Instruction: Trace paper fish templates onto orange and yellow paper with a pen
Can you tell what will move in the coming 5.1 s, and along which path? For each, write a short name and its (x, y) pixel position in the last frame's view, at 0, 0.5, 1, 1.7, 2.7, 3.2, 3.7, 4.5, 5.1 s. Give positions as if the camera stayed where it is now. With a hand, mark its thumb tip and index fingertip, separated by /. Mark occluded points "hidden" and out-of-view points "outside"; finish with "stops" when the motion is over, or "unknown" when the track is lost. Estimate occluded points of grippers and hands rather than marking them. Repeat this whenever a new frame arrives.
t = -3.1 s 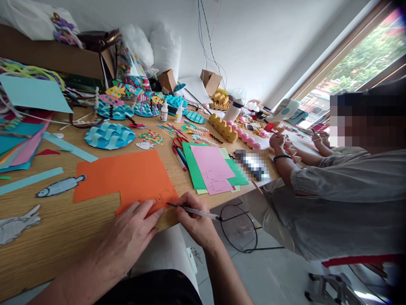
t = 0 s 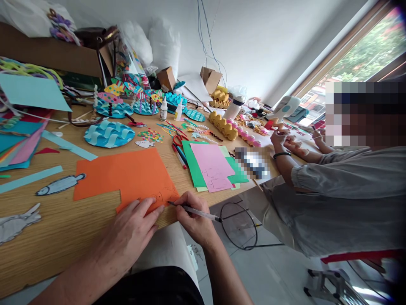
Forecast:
black and clear pen: (195, 211) (195, 211) (195, 211) (196, 210) (196, 211) (196, 211) (197, 209) (188, 201) (187, 201)
left hand: (150, 220)/(163, 208) (150, 220)/(163, 209) (150, 220)/(163, 208) (151, 220)/(162, 209) (151, 220)/(162, 209) (150, 219)/(163, 208) (150, 220)/(162, 209) (144, 212)/(160, 207) (148, 212)/(162, 205)
right hand: (180, 208)/(177, 210) (180, 207)/(176, 209) (180, 206)/(177, 208) (182, 206)/(178, 208) (182, 207)/(179, 208) (182, 207)/(179, 208) (183, 205)/(179, 207) (174, 195)/(170, 195) (174, 195)/(168, 195)

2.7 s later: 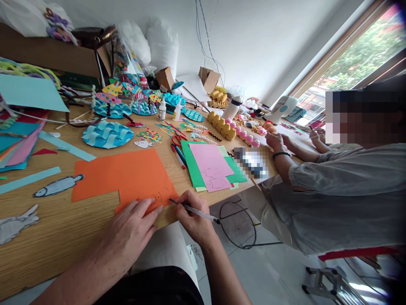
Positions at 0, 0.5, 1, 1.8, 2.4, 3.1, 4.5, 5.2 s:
black and clear pen: (195, 211) (195, 210) (196, 209) (187, 201) stops
left hand: (150, 221)/(162, 209) (149, 220)/(162, 208) (149, 221)/(161, 209) (144, 212)/(159, 208) (147, 212)/(162, 206) stops
right hand: (181, 206)/(178, 208) (181, 207)/(178, 208) (182, 205)/(179, 207) (173, 195)/(169, 195) stops

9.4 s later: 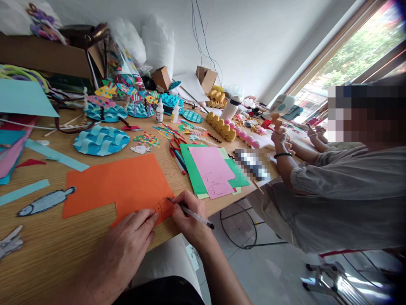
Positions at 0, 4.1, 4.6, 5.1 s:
black and clear pen: (191, 213) (181, 192) (197, 194) (238, 181)
orange paper sheet: (122, 186) (134, 183) (137, 181) (185, 168)
right hand: (178, 206)/(173, 208) (171, 182)/(169, 185) (183, 178)/(181, 179) (217, 170)/(220, 166)

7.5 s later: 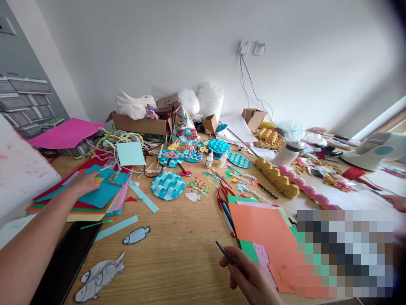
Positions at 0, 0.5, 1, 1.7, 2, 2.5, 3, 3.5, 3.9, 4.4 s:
black and clear pen: (231, 260) (231, 262) (219, 242) (201, 221) (199, 198) (196, 191) (197, 191) (204, 215) (199, 219) (206, 217)
small yellow paper square: (98, 180) (93, 177) (184, 222) (193, 233) stops
small white paper fish template: (192, 197) (192, 197) (192, 197) (192, 197) (192, 197) (192, 194) (192, 194) (192, 229) (192, 232) (191, 232)
left hand: (104, 176)/(100, 174) (92, 171)/(96, 176) (185, 216)/(183, 217) (174, 247)/(189, 243) (174, 253)/(188, 243) (172, 253)/(188, 243) (173, 253)/(187, 242) (170, 244)/(183, 235) (173, 257)/(190, 246) (173, 256)/(187, 246)
right hand: (226, 264)/(219, 254) (227, 267)/(221, 259) (205, 232)/(203, 229) (204, 236)/(200, 228) (200, 209)/(198, 204) (198, 201)/(198, 196) (200, 202)/(197, 197) (204, 228)/(201, 228) (202, 231)/(197, 230) (206, 231)/(205, 227)

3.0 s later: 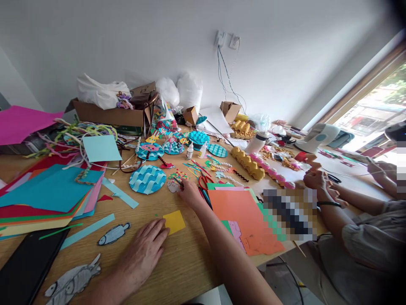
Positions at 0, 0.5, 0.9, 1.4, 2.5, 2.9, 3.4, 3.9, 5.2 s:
black and clear pen: (178, 182) (185, 204) (181, 209) (187, 206) (190, 161) (185, 156) (179, 185) (183, 212) (189, 186)
small white paper fish template: (173, 186) (174, 218) (174, 221) (174, 222) (183, 166) (178, 163) stops
left hand: (156, 244)/(170, 232) (152, 236)/(165, 226) (156, 247)/(172, 235) (156, 247)/(170, 235) (159, 249)/(175, 246) (159, 250)/(173, 251) (106, 223)/(114, 222) (74, 272)/(85, 263) unknown
right hand: (181, 192)/(179, 188) (186, 216)/(183, 216) (184, 218)/(179, 219) (187, 218)/(186, 214) (186, 168)/(187, 168) (180, 162)/(182, 161) (177, 194)/(176, 195) (182, 220)/(181, 224) (185, 185)/(185, 190)

